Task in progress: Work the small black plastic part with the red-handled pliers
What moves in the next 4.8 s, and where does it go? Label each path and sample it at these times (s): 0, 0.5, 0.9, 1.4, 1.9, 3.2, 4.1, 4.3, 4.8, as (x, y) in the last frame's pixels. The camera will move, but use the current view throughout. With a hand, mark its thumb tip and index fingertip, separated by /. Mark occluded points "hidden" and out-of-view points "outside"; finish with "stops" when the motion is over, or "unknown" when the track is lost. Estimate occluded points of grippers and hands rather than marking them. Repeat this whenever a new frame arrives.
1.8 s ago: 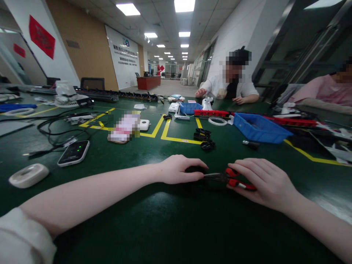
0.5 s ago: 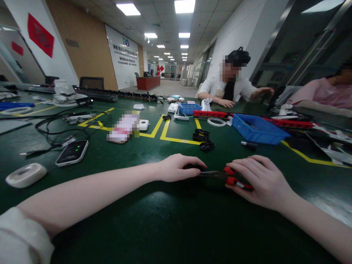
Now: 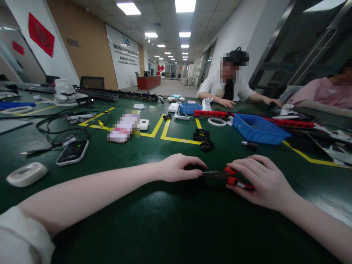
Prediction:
left hand: (202, 173)/(207, 169) (202, 172)/(206, 169) (203, 174)/(207, 170) (203, 176)/(207, 170) (202, 176)/(207, 171) (204, 174)/(208, 168) (200, 171)/(207, 167) (200, 172)/(209, 167) (200, 188)/(210, 167)

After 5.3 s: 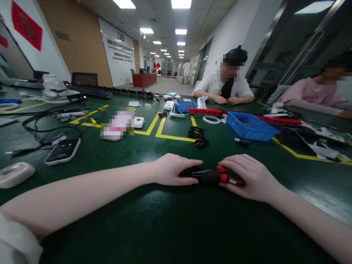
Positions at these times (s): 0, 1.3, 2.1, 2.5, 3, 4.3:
left hand: (196, 182)/(203, 162) (197, 182)/(203, 168) (197, 181)/(203, 167) (195, 183)/(203, 168) (197, 183)/(203, 169) (195, 184)/(202, 171)

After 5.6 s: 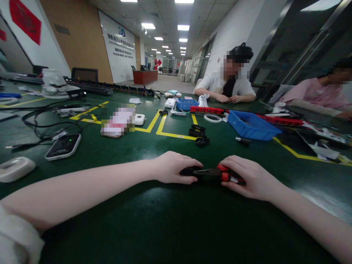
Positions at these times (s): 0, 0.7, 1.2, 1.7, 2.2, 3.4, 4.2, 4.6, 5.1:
red-handled needle-nose pliers: (221, 173) (221, 174) (221, 173) (222, 172) (223, 173) (221, 173) (226, 167) (222, 167) (221, 166)
left hand: (195, 180)/(202, 168) (196, 185)/(204, 171) (200, 182)/(203, 171) (198, 182)/(210, 170) (198, 186)/(207, 167) (197, 180)/(203, 168) (194, 175)/(194, 167) (194, 175)/(193, 169) (193, 175)/(194, 170)
right hand: (222, 180)/(220, 168) (223, 180)/(219, 169) (223, 179)/(219, 168) (223, 178)/(219, 164) (225, 179)/(220, 164) (226, 180)/(222, 167) (228, 175)/(226, 162) (224, 174)/(221, 161) (225, 173)/(219, 160)

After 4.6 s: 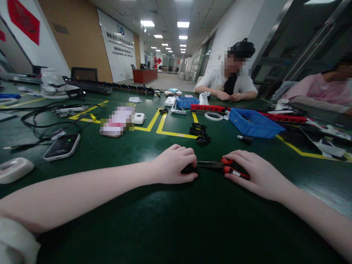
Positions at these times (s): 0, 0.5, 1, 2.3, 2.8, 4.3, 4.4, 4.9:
left hand: (195, 175)/(194, 168) (194, 174)/(195, 169) (193, 174)/(189, 169) (198, 169)/(198, 169) (195, 152)/(195, 155) (190, 168)/(193, 168) (190, 168)/(193, 167) (192, 167)/(198, 161)
right hand: (226, 173)/(223, 160) (226, 172)/(221, 159) (226, 173)/(221, 159) (227, 173)/(221, 160) (224, 171)/(216, 155) (222, 174)/(213, 159) (222, 174)/(213, 160) (224, 172)/(222, 160)

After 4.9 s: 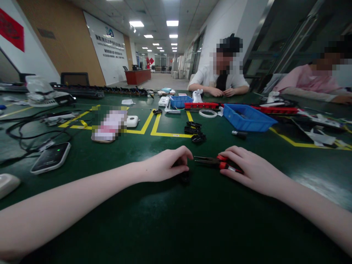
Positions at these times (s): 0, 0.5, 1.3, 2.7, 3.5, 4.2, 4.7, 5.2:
red-handled needle-nose pliers: (219, 162) (213, 167) (213, 166) (214, 169) (214, 173) stops
left hand: (187, 168)/(193, 161) (185, 168)/(196, 140) (185, 169)/(198, 142) (189, 173)/(200, 147) (186, 187)/(185, 174) (187, 184)/(185, 177) stops
right hand: (220, 170)/(217, 157) (215, 176)/(213, 164) (216, 175)/(213, 165) (217, 178)/(214, 166) (219, 181)/(213, 170) stops

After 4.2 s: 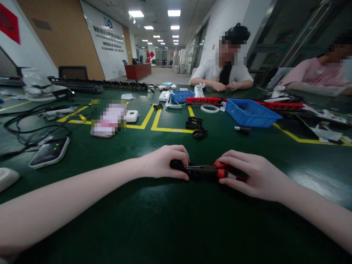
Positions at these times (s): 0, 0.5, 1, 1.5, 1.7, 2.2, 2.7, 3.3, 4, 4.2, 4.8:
red-handled needle-nose pliers: (217, 169) (217, 168) (218, 168) (224, 166) (226, 169) (219, 187) (226, 177) (225, 186) (225, 174) (228, 172) (231, 164)
small black plastic part: (183, 168) (183, 167) (183, 167) (184, 168) (187, 178) (186, 192) (186, 189) (187, 183) (187, 179) (187, 176) (191, 183)
left hand: (188, 180)/(186, 172) (187, 179)/(188, 171) (187, 179)/(187, 171) (186, 179)/(195, 165) (185, 189)/(203, 170) (182, 200)/(207, 180) (183, 200)/(197, 184) (189, 199)/(200, 173) (191, 195)/(197, 176) (197, 192)/(200, 173) (196, 198)/(205, 162)
right hand: (221, 178)/(215, 165) (222, 177)/(215, 165) (222, 177)/(216, 164) (231, 168)/(223, 153) (236, 172)/(224, 156) (228, 188)/(214, 172) (239, 180)/(223, 160) (239, 186)/(224, 172) (239, 179)/(226, 167) (240, 177)/(228, 162) (239, 168)/(230, 152)

